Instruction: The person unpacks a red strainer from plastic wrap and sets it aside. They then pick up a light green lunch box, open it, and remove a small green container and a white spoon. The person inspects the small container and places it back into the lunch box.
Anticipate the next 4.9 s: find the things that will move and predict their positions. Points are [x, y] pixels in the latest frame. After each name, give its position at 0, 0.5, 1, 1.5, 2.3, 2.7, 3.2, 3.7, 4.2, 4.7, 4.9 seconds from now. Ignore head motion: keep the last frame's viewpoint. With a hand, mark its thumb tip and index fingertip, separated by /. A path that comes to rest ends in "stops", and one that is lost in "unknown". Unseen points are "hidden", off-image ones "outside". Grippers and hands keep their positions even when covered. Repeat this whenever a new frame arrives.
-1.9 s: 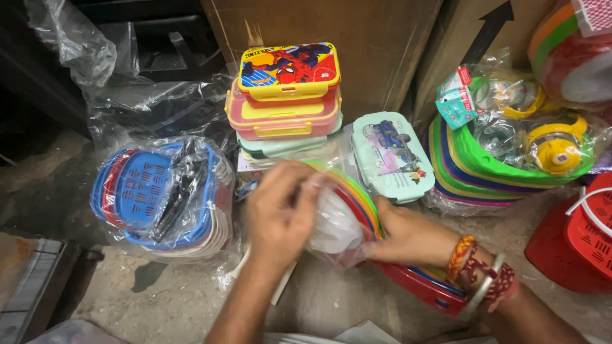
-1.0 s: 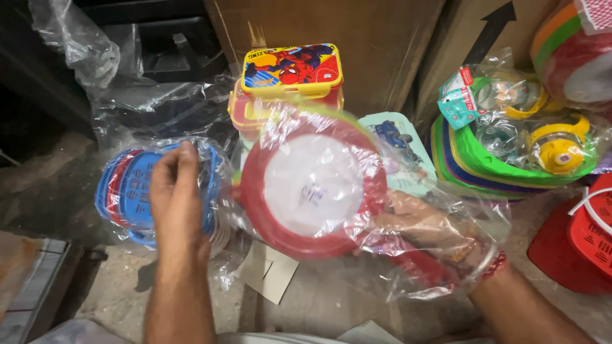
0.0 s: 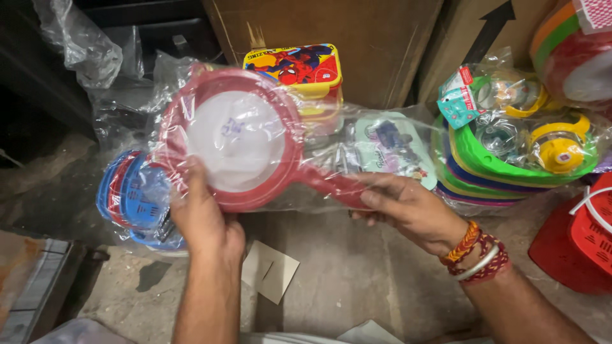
red-topped strainer bundle in clear plastic wrap: [244, 143] [222, 124] [220, 126] [235, 131] [195, 149] [203, 152] [146, 129] [123, 179] [117, 180] [124, 183] [124, 183]
green lunch box base: [392, 159] [392, 159] [392, 159] [392, 159] [392, 159] [392, 159] [392, 159] [392, 159] [392, 159] [383, 165] [380, 164]
light green lunch box lid with Paris print: [394, 153] [394, 153] [394, 153] [394, 153] [394, 153] [394, 153] [394, 153] [394, 153] [394, 153] [384, 158] [381, 156]
left hand: [193, 160]/[190, 153] [296, 170]/[299, 162] [341, 190]/[333, 172] [330, 207]/[327, 197] [311, 178]/[312, 177] [309, 179]/[313, 171] [266, 166]/[264, 158] [200, 177]/[213, 171] [225, 176]/[240, 162] [294, 186]/[298, 197] [301, 187]/[306, 191]
right hand: [366, 195]/[349, 181] [355, 201]/[337, 183] [375, 187]/[354, 172] [388, 176]/[366, 164] [443, 127]/[457, 106] [336, 214]/[327, 148] [297, 190]/[283, 140] [247, 201]/[219, 172] [260, 193]/[245, 151] [351, 175]/[382, 137] [350, 175]/[393, 136]

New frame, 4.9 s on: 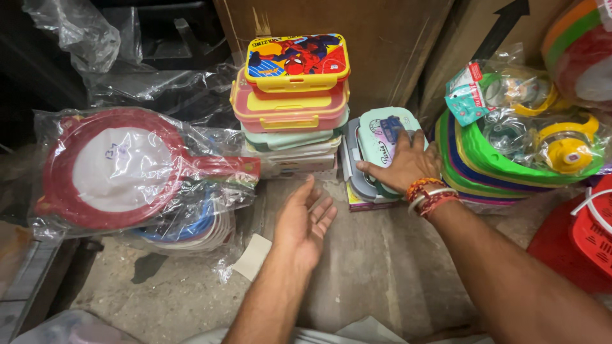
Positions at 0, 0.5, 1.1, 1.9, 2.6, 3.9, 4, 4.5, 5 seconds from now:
green lunch box base: [393, 159] [389, 172] [360, 210] [346, 197] [351, 189] [359, 204] [368, 208] [349, 207] [373, 214]
light green lunch box lid with Paris print: [394, 150] [388, 161] [359, 200] [346, 189] [350, 181] [359, 195] [368, 201] [348, 200] [373, 206]
left hand: [309, 181]/[312, 184] [318, 184]/[322, 186] [311, 187]/[325, 183] [284, 180]/[303, 173] [287, 186]/[306, 173] [305, 181]/[317, 176] [312, 184]/[325, 179] [277, 183]/[304, 181] [284, 189]/[313, 195]
right hand: [359, 169]/[404, 130] [362, 187]/[401, 133] [387, 241]/[365, 172] [370, 230]/[385, 153] [397, 177]/[400, 171] [383, 171]/[410, 134] [358, 196]/[385, 151] [353, 205]/[377, 155] [326, 257]/[308, 212]

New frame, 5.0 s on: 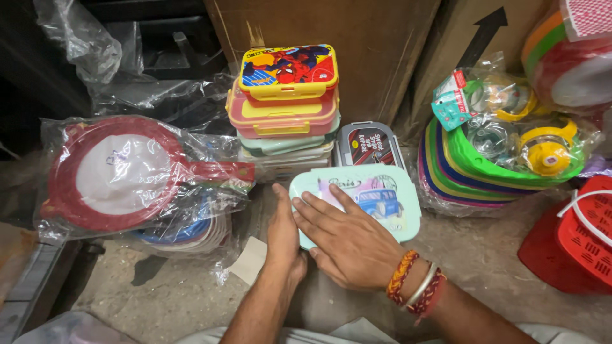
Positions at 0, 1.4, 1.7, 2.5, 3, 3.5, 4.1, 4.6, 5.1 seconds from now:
green lunch box base: [354, 211] [328, 203] [351, 212] [341, 206] [350, 203] [326, 203] [329, 199] [333, 213] [336, 225]
light green lunch box lid with Paris print: [355, 204] [328, 196] [352, 205] [339, 190] [346, 189] [325, 187] [325, 184] [327, 193] [334, 207]
left hand: [274, 191]/[303, 197] [258, 185]/[285, 182] [279, 190]/[306, 194] [295, 192]/[304, 186] [299, 194]/[314, 196] [279, 187]/[293, 181] [291, 188]/[286, 176] [280, 188]/[303, 190] [306, 196]/[324, 194]
right hand: [313, 255]/[296, 212] [332, 227]/[340, 173] [304, 265]/[307, 204] [394, 158]/[394, 148] [304, 252]/[302, 196] [370, 188]/[376, 150] [368, 185]/[373, 165] [368, 184]/[357, 177] [351, 206]/[350, 175]

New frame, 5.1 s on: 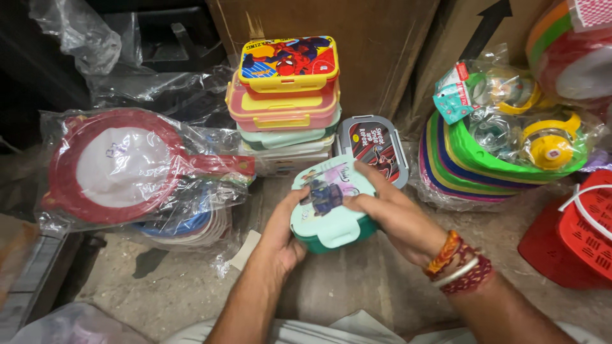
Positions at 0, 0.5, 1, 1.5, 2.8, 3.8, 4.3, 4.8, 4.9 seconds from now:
green lunch box base: [336, 217] [342, 205] [330, 197] [325, 190] [335, 194] [340, 196] [338, 184] [340, 187] [347, 188]
light green lunch box lid with Paris print: [333, 199] [345, 183] [330, 176] [323, 171] [336, 181] [340, 188] [338, 178] [360, 192] [364, 189]
left hand: [306, 189]/[323, 187] [293, 172]/[320, 172] [271, 176]/[289, 173] [264, 179]/[288, 174] [291, 185]/[305, 178] [273, 178]/[293, 170] [289, 183]/[295, 168] [314, 191]/[330, 188] [326, 199]/[334, 187]
right hand: [351, 198]/[350, 167] [380, 171]/[367, 167] [350, 188]/[385, 158] [379, 172]/[386, 142] [360, 210]/[341, 175] [325, 236]/[323, 187] [373, 182]/[367, 171] [379, 178]/[391, 142] [379, 174]/[381, 146]

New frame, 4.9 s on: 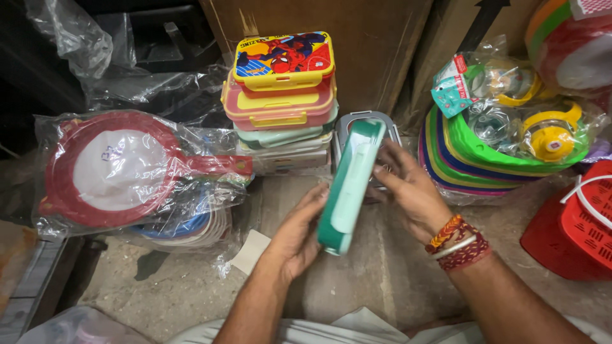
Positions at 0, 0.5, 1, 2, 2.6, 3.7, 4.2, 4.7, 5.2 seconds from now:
green lunch box base: [343, 185] [338, 189] [352, 190] [342, 187] [343, 181] [344, 188] [349, 202] [334, 197] [339, 196]
light green lunch box lid with Paris print: [361, 186] [354, 167] [347, 174] [333, 150] [322, 145] [332, 153] [345, 188] [333, 187] [339, 188]
left hand: [322, 196]/[331, 185] [334, 200]/[316, 178] [342, 213]/[315, 183] [297, 177]/[303, 176] [270, 169]/[293, 172] [293, 180]/[300, 176] [277, 182]/[303, 185] [280, 184]/[291, 184] [276, 183]/[287, 182]
right hand: [375, 171]/[377, 143] [356, 214]/[354, 172] [369, 208]/[336, 172] [320, 224]/[341, 159] [293, 263]/[304, 187] [412, 139]/[381, 154] [399, 162]/[393, 151] [386, 173]/[381, 175] [392, 177]/[386, 178]

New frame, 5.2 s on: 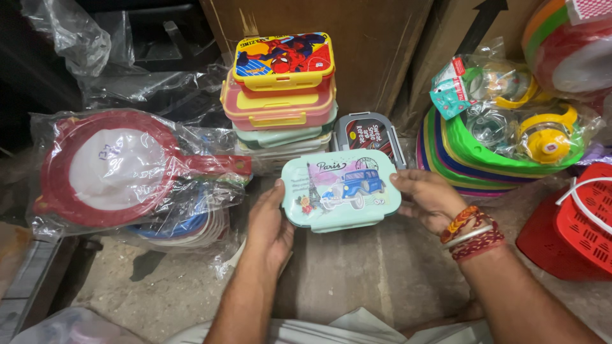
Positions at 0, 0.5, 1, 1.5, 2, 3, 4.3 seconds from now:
green lunch box base: [340, 196] [345, 196] [343, 184] [344, 203] [348, 198] [348, 199] [308, 217]
light green lunch box lid with Paris print: [340, 188] [345, 188] [343, 177] [343, 196] [348, 191] [347, 192] [308, 208]
left hand: [278, 183]/[288, 182] [283, 182]/[296, 180] [278, 181]/[292, 176] [304, 189]/[311, 187] [309, 190]/[319, 188] [312, 192]/[313, 187] [274, 196]/[258, 186]
right hand: [394, 177]/[388, 179] [397, 177]/[389, 177] [390, 167]/[383, 166] [384, 171]/[375, 162] [380, 180]/[375, 178] [377, 183]/[371, 184] [342, 223]/[344, 213]

